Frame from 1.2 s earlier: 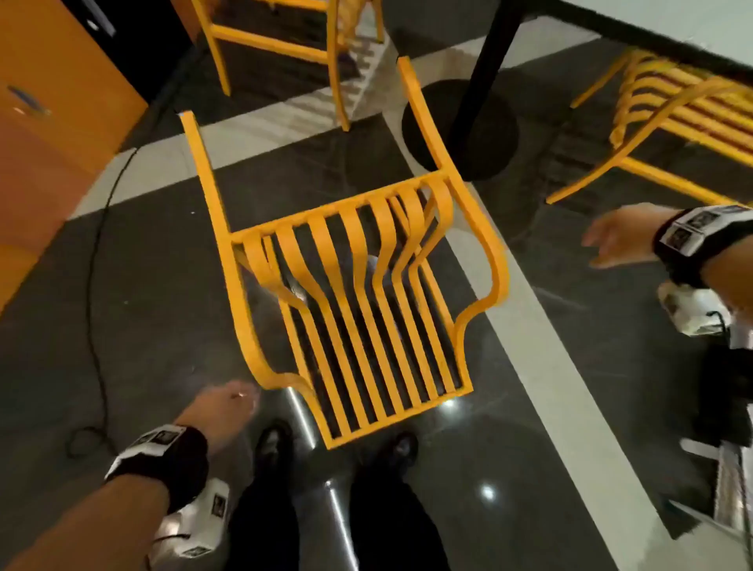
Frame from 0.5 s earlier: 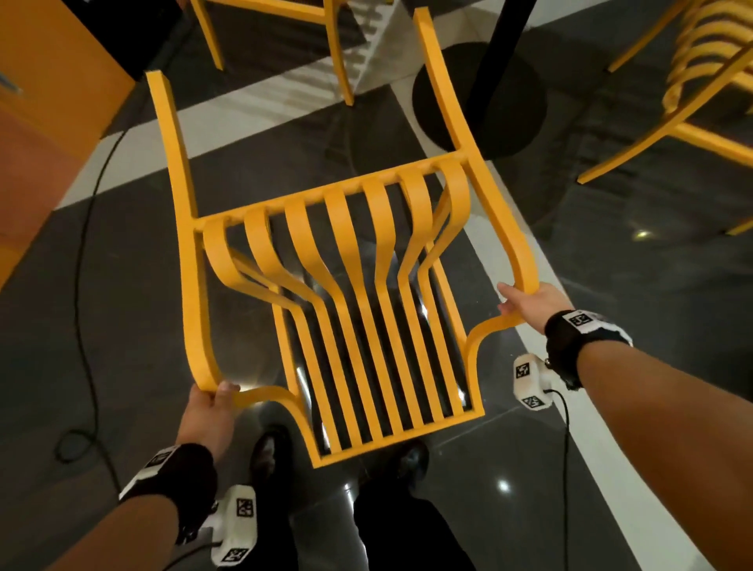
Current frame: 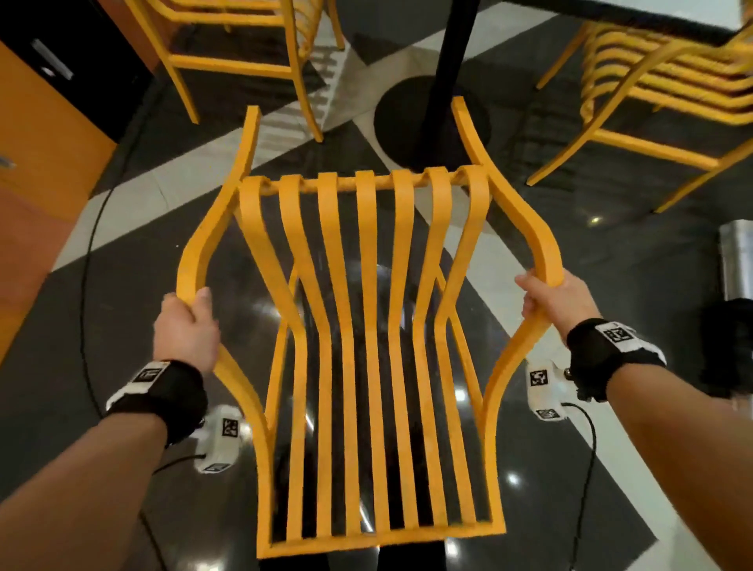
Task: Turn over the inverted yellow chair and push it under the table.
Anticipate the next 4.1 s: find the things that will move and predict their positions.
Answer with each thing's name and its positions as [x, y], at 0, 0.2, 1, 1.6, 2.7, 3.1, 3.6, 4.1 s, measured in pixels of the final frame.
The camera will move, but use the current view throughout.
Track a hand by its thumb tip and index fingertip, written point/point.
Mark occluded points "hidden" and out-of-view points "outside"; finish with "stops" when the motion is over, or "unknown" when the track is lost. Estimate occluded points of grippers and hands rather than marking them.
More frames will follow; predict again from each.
yellow slatted armchair: [369, 324] [363, 332] [337, 328] [344, 322] [387, 166] [446, 119] [482, 60] [485, 25]
left hand: [201, 287]/[197, 310] [198, 248]/[179, 266] [281, 463]/[269, 462] [279, 472]/[271, 487] [261, 193]/[277, 189] [305, 157]/[316, 152] [381, 110]/[382, 105] [398, 68]/[399, 63]
right hand: [517, 279]/[522, 290] [511, 320]/[526, 340] [519, 241]/[541, 238] [535, 278]/[555, 266] [528, 289]/[533, 285] [571, 229]/[558, 234] [628, 154]/[612, 161] [634, 112]/[616, 112]

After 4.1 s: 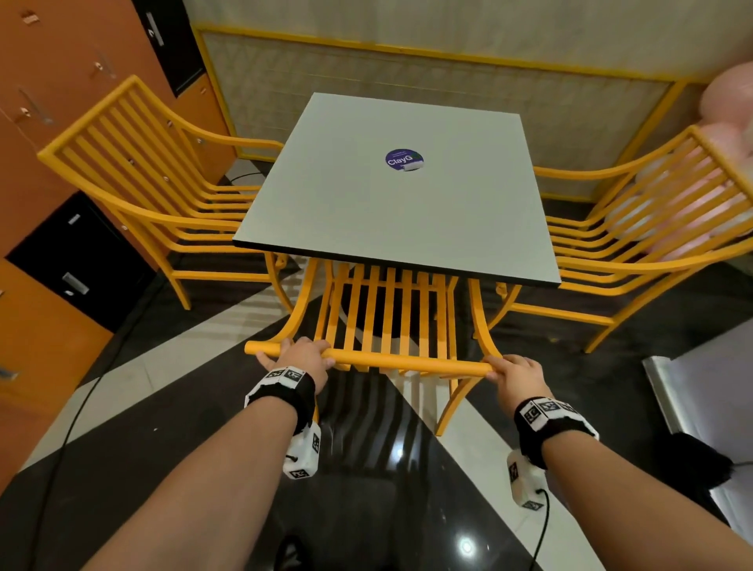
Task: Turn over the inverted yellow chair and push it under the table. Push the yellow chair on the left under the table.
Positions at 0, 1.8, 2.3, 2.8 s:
yellow slatted armchair: [384, 330] [364, 314] stops

